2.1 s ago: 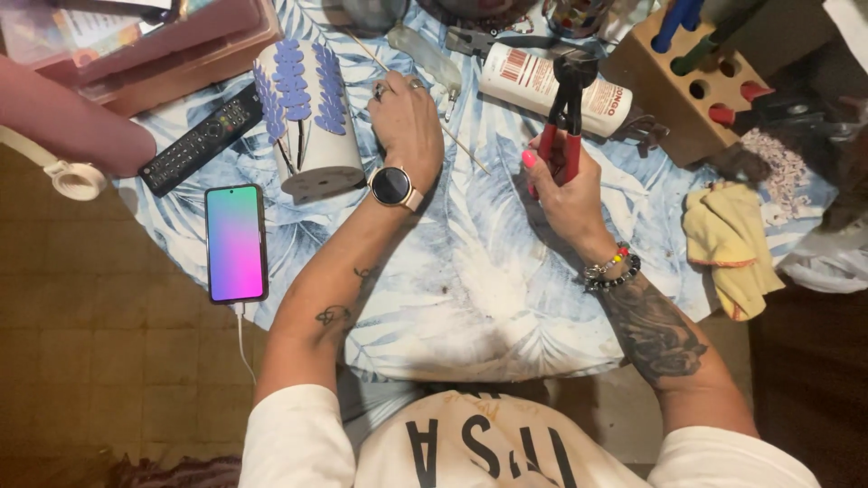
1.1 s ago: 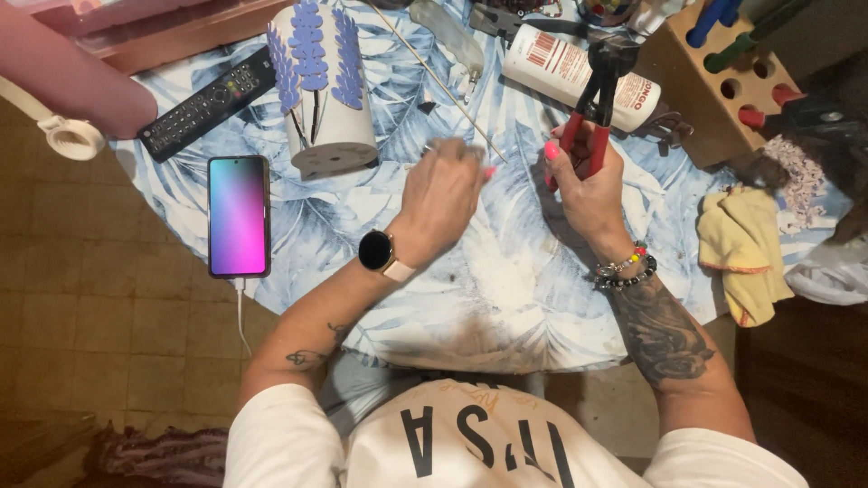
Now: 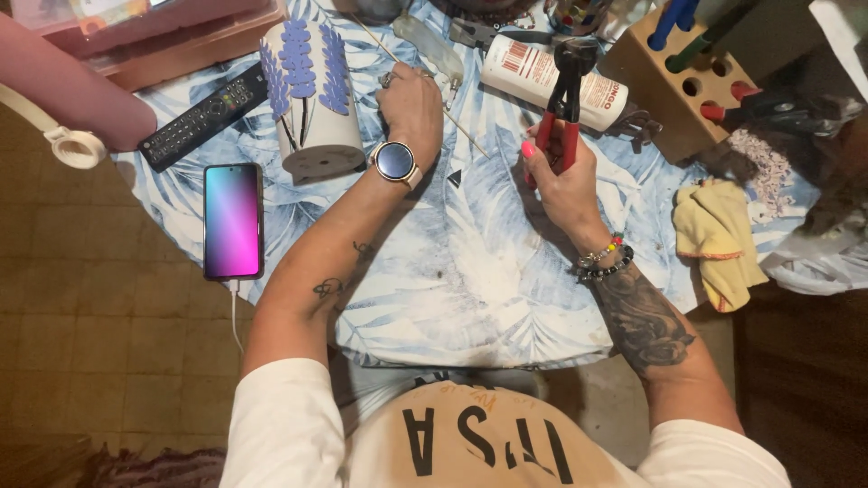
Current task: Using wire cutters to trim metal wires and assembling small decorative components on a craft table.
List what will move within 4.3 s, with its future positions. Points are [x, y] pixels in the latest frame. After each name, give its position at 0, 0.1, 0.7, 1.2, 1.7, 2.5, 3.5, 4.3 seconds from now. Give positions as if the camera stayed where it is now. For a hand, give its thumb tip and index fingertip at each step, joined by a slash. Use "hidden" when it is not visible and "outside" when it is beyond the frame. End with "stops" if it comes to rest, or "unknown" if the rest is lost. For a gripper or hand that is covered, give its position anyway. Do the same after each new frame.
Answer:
red-handled cutting nippers: [563, 103] [563, 103] [555, 137] [550, 139] [543, 148] [507, 168] [503, 177] [506, 178]
small dark tile sliver: hidden hidden [491, 181] [488, 180] [491, 182] [441, 145] hidden [450, 173]
left hand: [419, 90]/[415, 85] [419, 81]/[419, 87] [497, 158]/[499, 168] [490, 157]/[492, 167] [485, 164]/[490, 178] [438, 139]/[435, 163] [410, 135]/[422, 157] [447, 162]/[439, 175]
right hand: [527, 142]/[531, 134] [526, 143]/[531, 134] [488, 199]/[513, 154] [484, 195]/[512, 152] [485, 190]/[509, 160] [523, 193]/[523, 170] [527, 201]/[520, 172] [528, 209]/[521, 175]

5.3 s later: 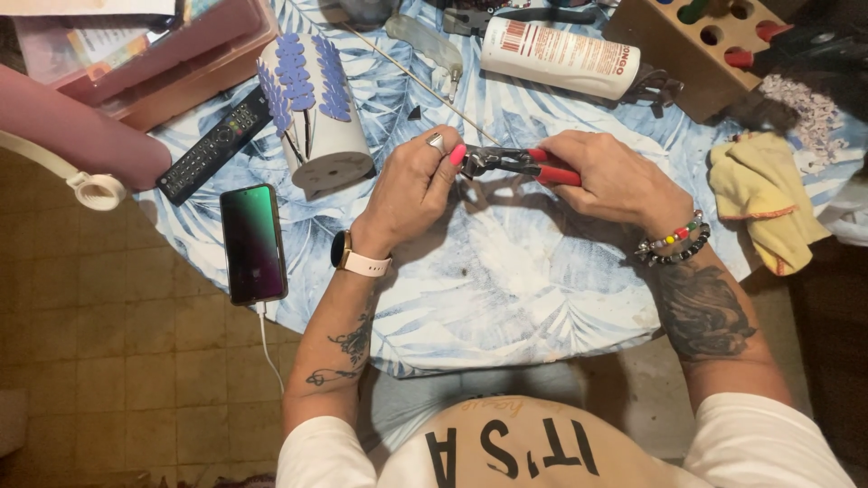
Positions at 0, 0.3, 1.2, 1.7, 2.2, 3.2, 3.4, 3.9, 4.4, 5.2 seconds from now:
red-handled cutting nippers: [522, 161] [524, 161] [524, 159] [526, 161] [525, 159] [527, 158] [528, 159] [535, 156] stops
small dark tile sliver: [464, 160] [467, 162] [467, 161] [467, 160] [470, 161] [471, 160] [472, 160] [479, 156] stops
left hand: [459, 149]/[455, 166] [464, 153]/[458, 166] [463, 152]/[458, 164] [463, 149]/[461, 161] [467, 152]/[462, 162] [468, 149]/[463, 165] [468, 149]/[465, 169] [473, 146]/[471, 166] stops
right hand: [551, 191]/[536, 158] [551, 190]/[538, 157] [552, 188]/[539, 155] [552, 189]/[541, 155] [551, 188]/[544, 155] [550, 185]/[544, 152] [552, 187]/[546, 154] [566, 182]/[560, 151] [568, 179]/[557, 148] [562, 181]/[551, 147]

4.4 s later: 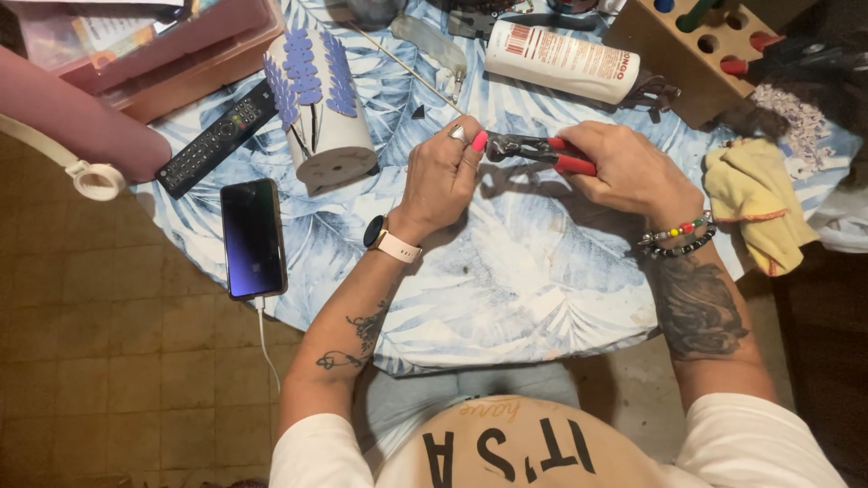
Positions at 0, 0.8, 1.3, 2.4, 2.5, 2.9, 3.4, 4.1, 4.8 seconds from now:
small dark tile sliver: [487, 145] [488, 146] [488, 148] [487, 149] [487, 149] hidden hidden [417, 226] [416, 223]
left hand: [481, 134]/[478, 155] [486, 137]/[479, 154] [484, 138]/[479, 155] [482, 139]/[478, 158] [482, 139]/[478, 158] [481, 138]/[475, 157] [412, 225]/[406, 229] [406, 238]/[410, 229] [416, 229]/[407, 224]
right hand: [571, 177]/[560, 147] [565, 179]/[554, 145] [568, 179]/[558, 149] [569, 180]/[559, 150] [567, 179]/[557, 148] [571, 172]/[561, 138] [568, 157]/[566, 134] stops

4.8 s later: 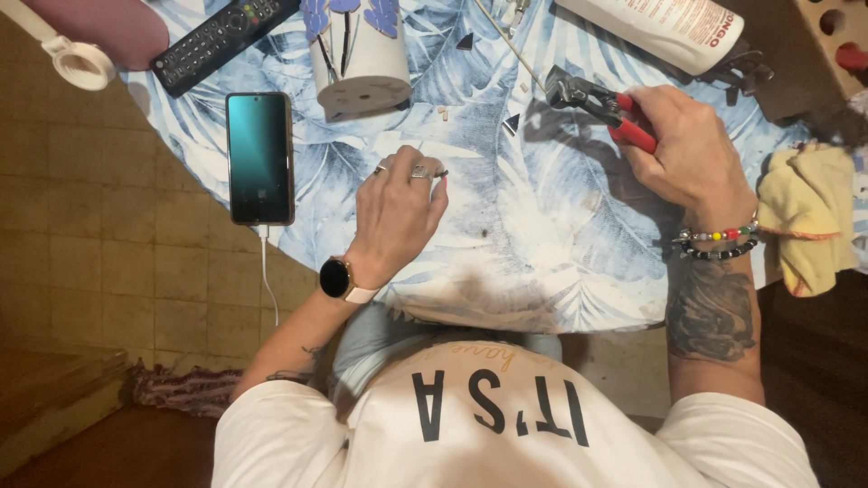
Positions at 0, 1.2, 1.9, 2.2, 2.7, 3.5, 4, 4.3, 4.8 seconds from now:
red-handled cutting nippers: [602, 106] [619, 89] [652, 82] [642, 96] [652, 89] [710, 61] [721, 62] [665, 93] [643, 98]
small dark tile sliver: [441, 174] hidden [570, 131] [573, 137] [565, 139] hidden hidden [571, 140] [565, 156]
left hand: [440, 181]/[431, 173] [516, 86]/[513, 67] [559, 122]/[557, 131] [562, 132]/[564, 134] [551, 139]/[569, 130] [548, 135]/[550, 126] [553, 174]/[570, 163] [558, 136]/[547, 145] [561, 149]/[543, 172]
right hand: [624, 134]/[627, 102] [635, 120]/[643, 92] [563, 147]/[586, 113] [569, 144]/[586, 123] [567, 143]/[589, 112] [617, 110]/[622, 90] [636, 100]/[643, 84] [563, 168]/[579, 125] [553, 170]/[567, 131]

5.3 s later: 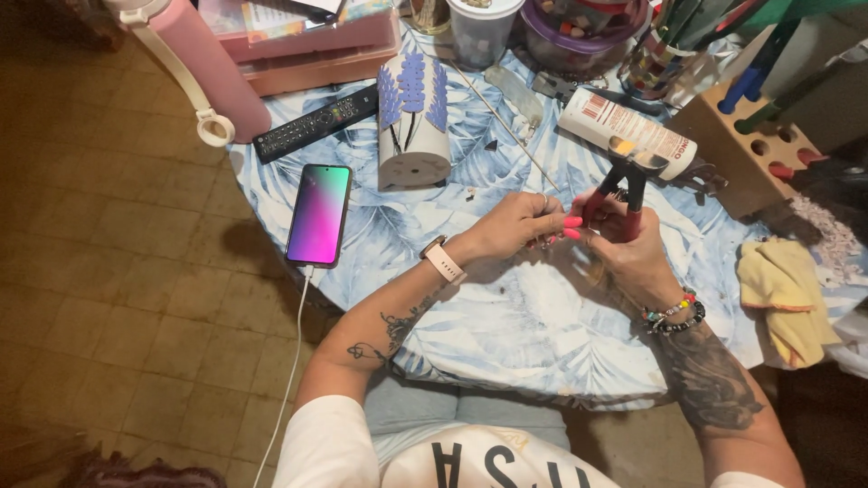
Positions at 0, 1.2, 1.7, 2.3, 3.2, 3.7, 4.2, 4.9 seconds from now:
red-handled cutting nippers: [623, 187] [646, 179] [633, 187] [617, 189] [576, 204] stops
small dark tile sliver: [576, 228] [580, 228] [577, 228] [563, 210] [542, 184] stops
left hand: [570, 219]/[557, 237] [577, 221]/[575, 232] [578, 221]/[572, 234] [553, 188]/[550, 206] [539, 170]/[532, 187] [540, 173]/[529, 186] stops
right hand: [568, 233]/[577, 204] [572, 234]/[588, 203] [566, 237]/[586, 204] [579, 220]/[584, 206] [585, 233]/[585, 204] stops

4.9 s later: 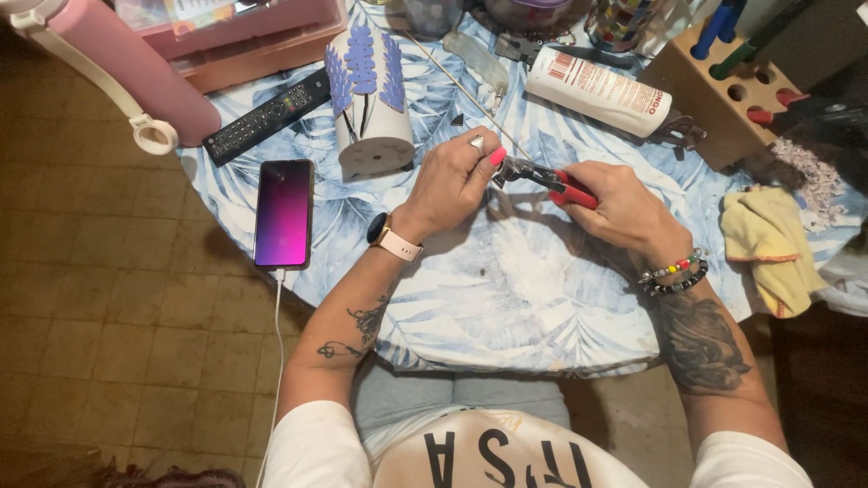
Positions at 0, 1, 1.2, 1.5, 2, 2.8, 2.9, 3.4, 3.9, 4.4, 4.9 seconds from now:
red-handled cutting nippers: [548, 179] [549, 179] [550, 180] [550, 180] [551, 181] [553, 179] [552, 179] [554, 180] [587, 155] [596, 161] [587, 163]
small dark tile sliver: [505, 163] [505, 166] [506, 167] [506, 167] [506, 169] [508, 166] [508, 166] [507, 168] [533, 180] [554, 183] [551, 186]
left hand: [502, 151]/[494, 165] [503, 153]/[493, 169] [503, 154]/[494, 169] [504, 154]/[495, 170] [503, 158]/[496, 173] [505, 157]/[496, 172] [505, 157]/[495, 172] [505, 159]/[495, 173] [534, 166]/[528, 187] [548, 176]/[551, 195] [547, 178]/[546, 205]
right hand: [561, 207]/[558, 179] [560, 207]/[559, 179] [563, 207]/[561, 180] [563, 208]/[562, 182] [566, 208]/[563, 182] [564, 206]/[562, 178] [564, 206]/[561, 177] [567, 208]/[564, 179] [541, 195]/[560, 173] [545, 188]/[560, 177] [545, 189]/[557, 174]

